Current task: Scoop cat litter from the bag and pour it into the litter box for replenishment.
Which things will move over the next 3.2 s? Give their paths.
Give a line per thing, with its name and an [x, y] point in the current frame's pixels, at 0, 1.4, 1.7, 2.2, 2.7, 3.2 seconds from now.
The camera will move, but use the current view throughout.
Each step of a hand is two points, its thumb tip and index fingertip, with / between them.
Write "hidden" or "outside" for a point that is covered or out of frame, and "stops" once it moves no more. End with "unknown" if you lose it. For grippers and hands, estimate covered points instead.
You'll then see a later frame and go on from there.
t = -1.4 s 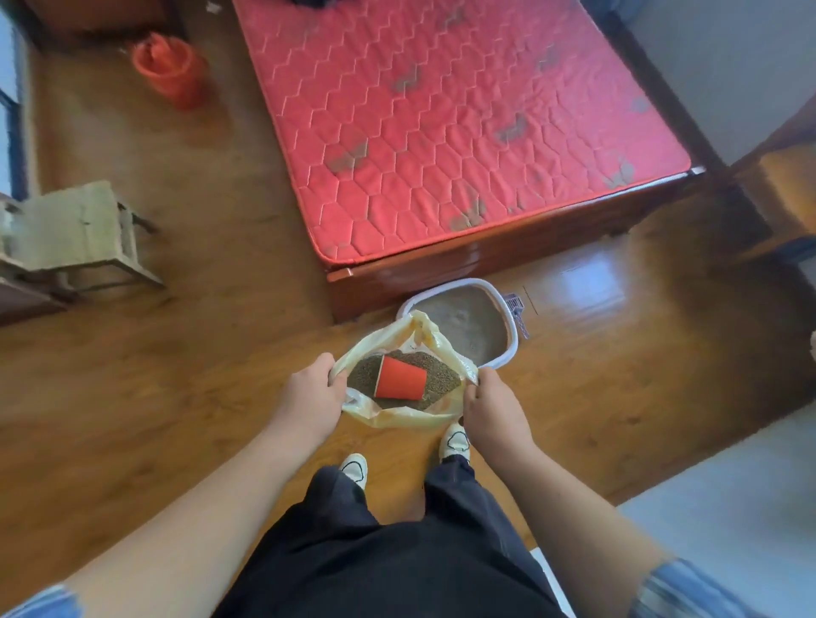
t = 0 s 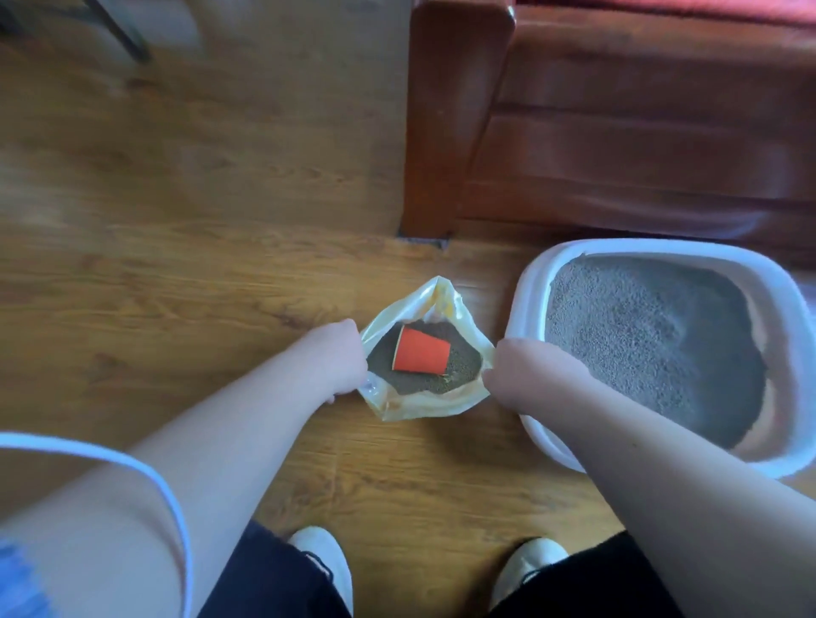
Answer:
yellow and white cat litter bag: [426, 354] [404, 356] [401, 356] [383, 365] [451, 344] [451, 344]
red paper cup: [421, 350] [386, 367] [387, 356] [420, 329] [548, 272] [686, 353]
left hand: [343, 352]/[343, 350] [365, 346]/[359, 357] [351, 343]/[345, 355] [350, 337]/[346, 345] [465, 296]/[478, 264] [569, 335]/[574, 311]
right hand: [493, 369]/[507, 376] [401, 364]/[398, 363] [372, 368]/[385, 331] [410, 358]/[431, 312] [519, 301]/[553, 258] [666, 378]/[690, 333]

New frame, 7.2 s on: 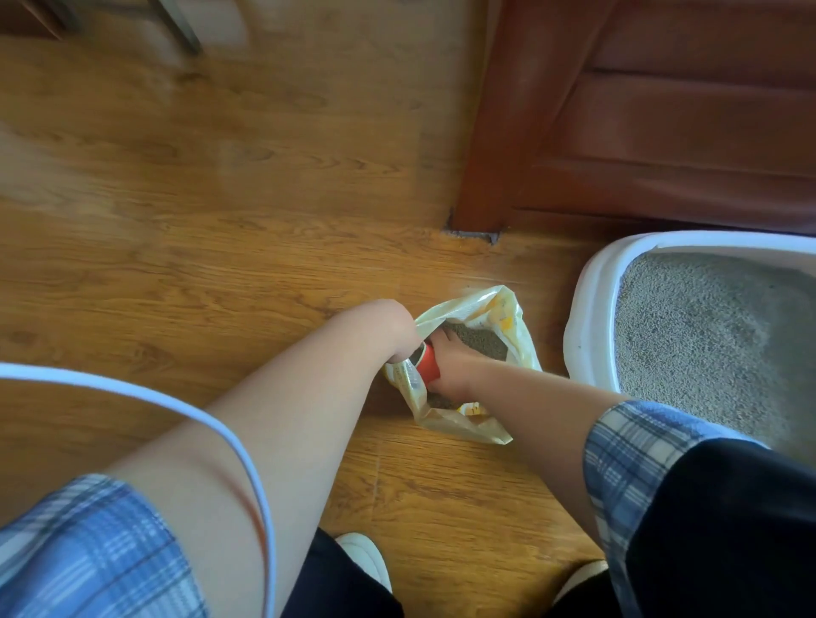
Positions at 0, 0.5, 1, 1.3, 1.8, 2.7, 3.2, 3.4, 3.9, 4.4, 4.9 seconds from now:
yellow and white cat litter bag: [469, 357] [465, 358] [478, 361] [571, 327] [571, 327] [571, 327] [571, 327] [571, 327] [471, 371] [468, 359] [483, 360]
red paper cup: [425, 362] [438, 357] [511, 294] [658, 237] [811, 381] outside [772, 332] [667, 307] [474, 334] [458, 372] [458, 372]
left hand: [395, 336]/[383, 342] [386, 332]/[375, 341] [430, 295]/[425, 297] [543, 256]/[548, 234] [672, 318]/[674, 287] [667, 323]/[672, 295] [637, 306]/[642, 277] [565, 282]/[569, 250] [404, 306]/[396, 298] [398, 339]/[369, 346] [383, 361]/[378, 373]
right hand: [428, 393]/[421, 335] [446, 381]/[446, 331] [489, 322]/[532, 273] [629, 268]/[686, 213] [815, 406]/outside outside [794, 344]/[815, 341] [682, 329]/[708, 287] [481, 359]/[480, 308] [503, 357]/[558, 382] [554, 395]/[552, 399]

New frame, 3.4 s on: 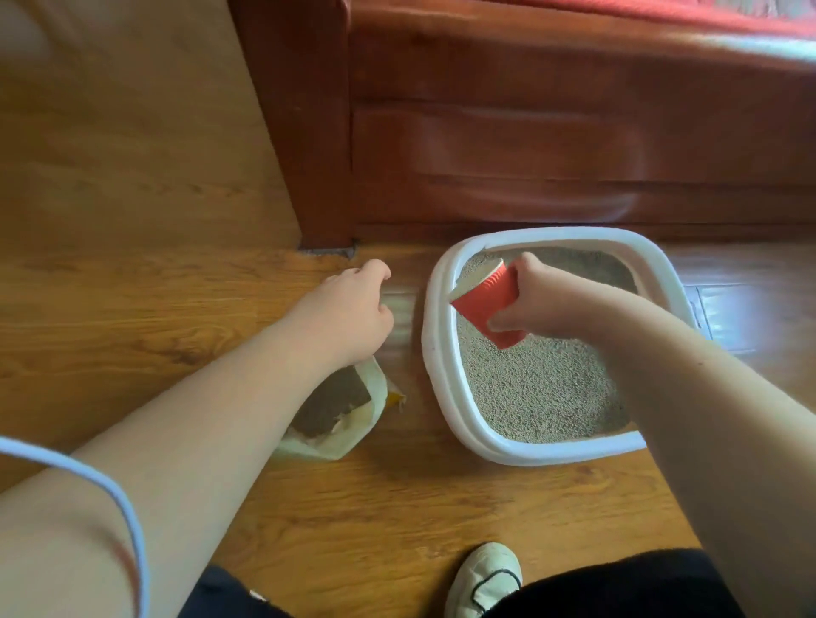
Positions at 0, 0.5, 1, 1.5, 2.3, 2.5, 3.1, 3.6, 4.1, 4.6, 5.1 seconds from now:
yellow and white cat litter bag: [337, 410] [299, 402] [309, 385] [316, 390] hidden hidden hidden hidden hidden hidden hidden
red paper cup: [490, 303] [300, 362] hidden hidden hidden hidden hidden hidden hidden hidden hidden
left hand: [382, 297]/[388, 265] [224, 345]/[221, 336] [232, 378]/[202, 391] [217, 405]/[214, 419] unknown
right hand: [488, 326]/[508, 284] [301, 389]/[304, 335] [340, 379]/[387, 395] [397, 405]/[400, 408] unknown

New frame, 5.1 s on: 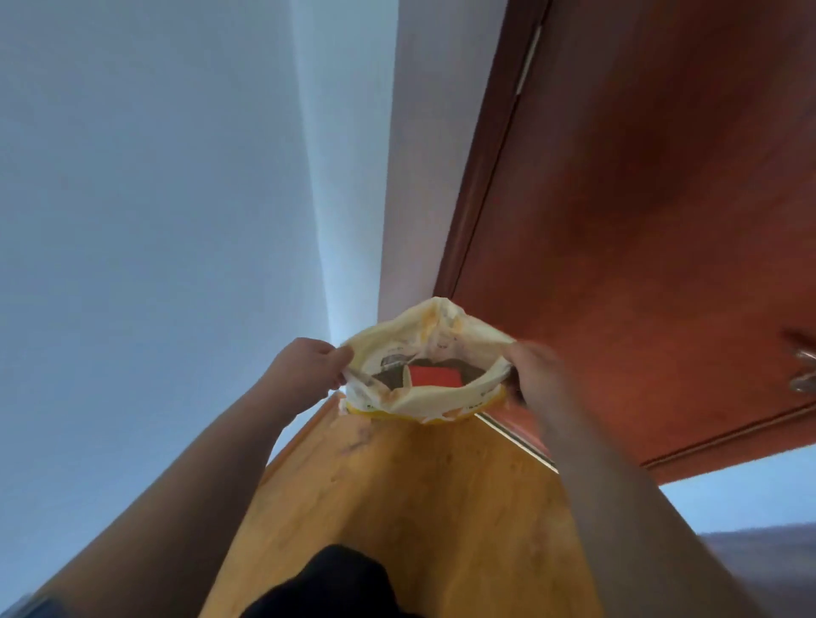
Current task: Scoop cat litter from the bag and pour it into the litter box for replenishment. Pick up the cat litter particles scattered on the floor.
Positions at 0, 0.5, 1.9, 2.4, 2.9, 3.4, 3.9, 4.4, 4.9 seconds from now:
yellow and white cat litter bag: [426, 364] [334, 386] [324, 446] [324, 446] [324, 446] hidden hidden hidden hidden
left hand: [345, 349]/[345, 378] [282, 405]/[290, 429] [301, 448]/[289, 448] [252, 435]/[195, 442] outside unknown
right hand: [502, 354]/[495, 365] [374, 356]/[372, 366] [332, 390]/[323, 389] [289, 354]/[248, 338] [164, 554]/[66, 565] unknown

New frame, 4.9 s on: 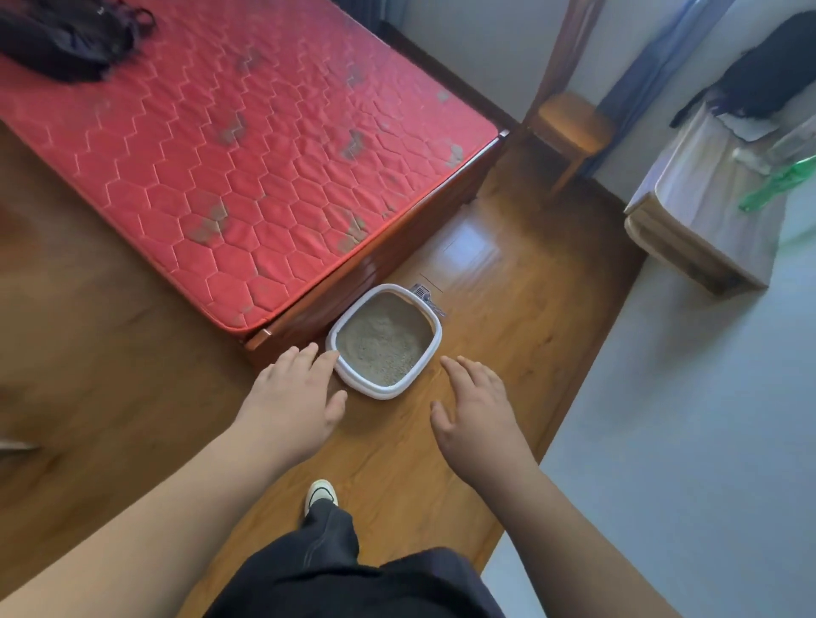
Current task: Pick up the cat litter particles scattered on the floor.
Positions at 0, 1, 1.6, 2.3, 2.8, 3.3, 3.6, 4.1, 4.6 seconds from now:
left hand: [344, 388]/[331, 345] [311, 414]/[299, 405] [290, 418]/[289, 411] [277, 436]/[291, 436] [279, 439]/[296, 439] [285, 441]/[299, 440] [283, 444]/[297, 441] [285, 440]/[296, 438] [276, 448]/[289, 446]
right hand: [435, 392]/[446, 349] [351, 390]/[342, 378] [326, 402]/[322, 400] [302, 415]/[300, 412] [301, 414]/[301, 416] [302, 425]/[301, 424] [300, 423]/[300, 421] [293, 441]/[291, 441] [291, 430]/[291, 430]

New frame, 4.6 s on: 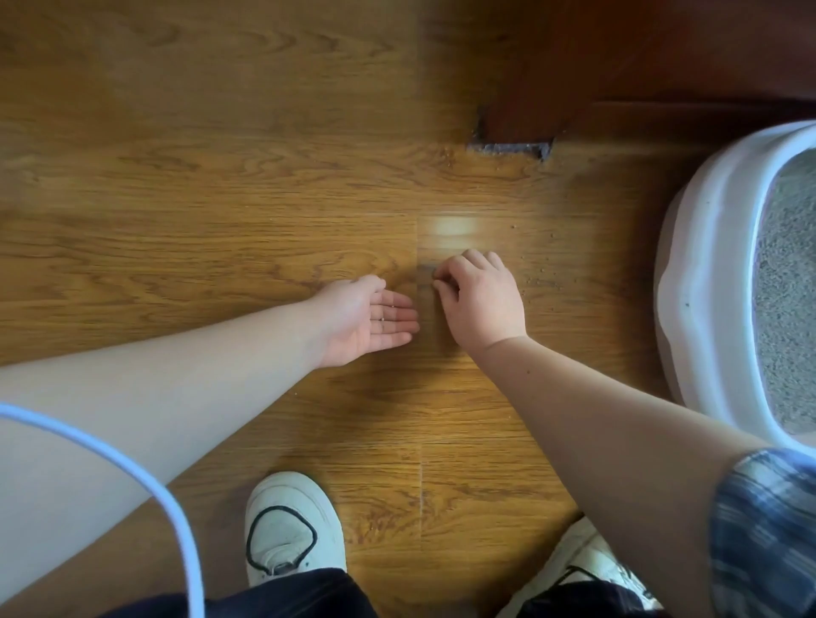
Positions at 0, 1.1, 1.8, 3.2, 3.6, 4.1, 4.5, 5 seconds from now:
small bunch of cat litter granules: [381, 320] [429, 294] [434, 291] hidden [458, 334] [442, 332] [445, 326] [454, 351]
left hand: [382, 288]/[409, 309] [425, 259]/[458, 281] [431, 256]/[462, 281] [450, 260]/[481, 286] [462, 308]/[484, 331] [448, 306]/[470, 328] [448, 298]/[473, 322] [462, 325]/[482, 347]
right hand: [442, 281]/[442, 281] [524, 240]/[516, 240] [522, 225]/[514, 230] [499, 253]/[497, 254] [537, 320]/[537, 309] [530, 297]/[533, 291] [533, 293]/[533, 300] [539, 328]/[534, 324]

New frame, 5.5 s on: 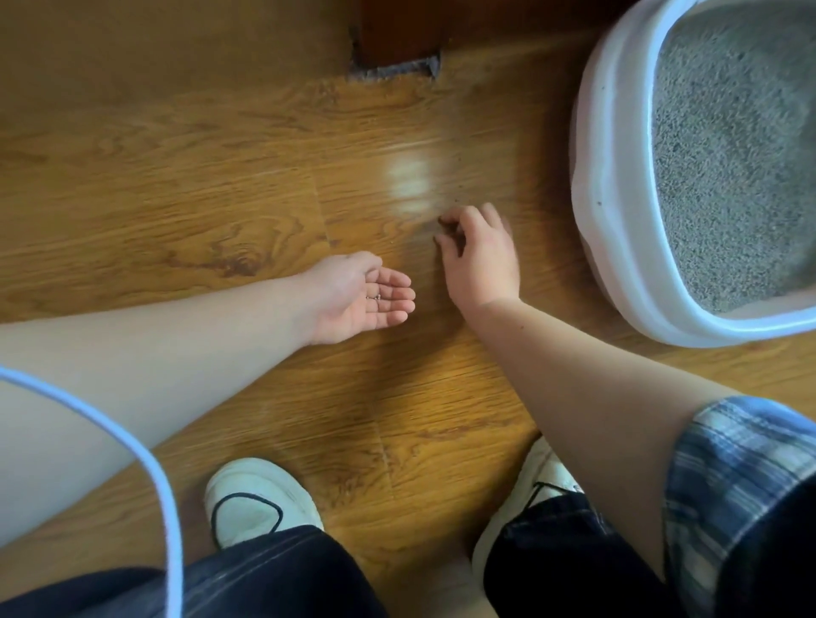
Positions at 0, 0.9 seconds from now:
left hand: [381, 272]/[407, 288] [383, 248]/[413, 269]
right hand: [444, 231]/[445, 222] [403, 277]/[402, 272]

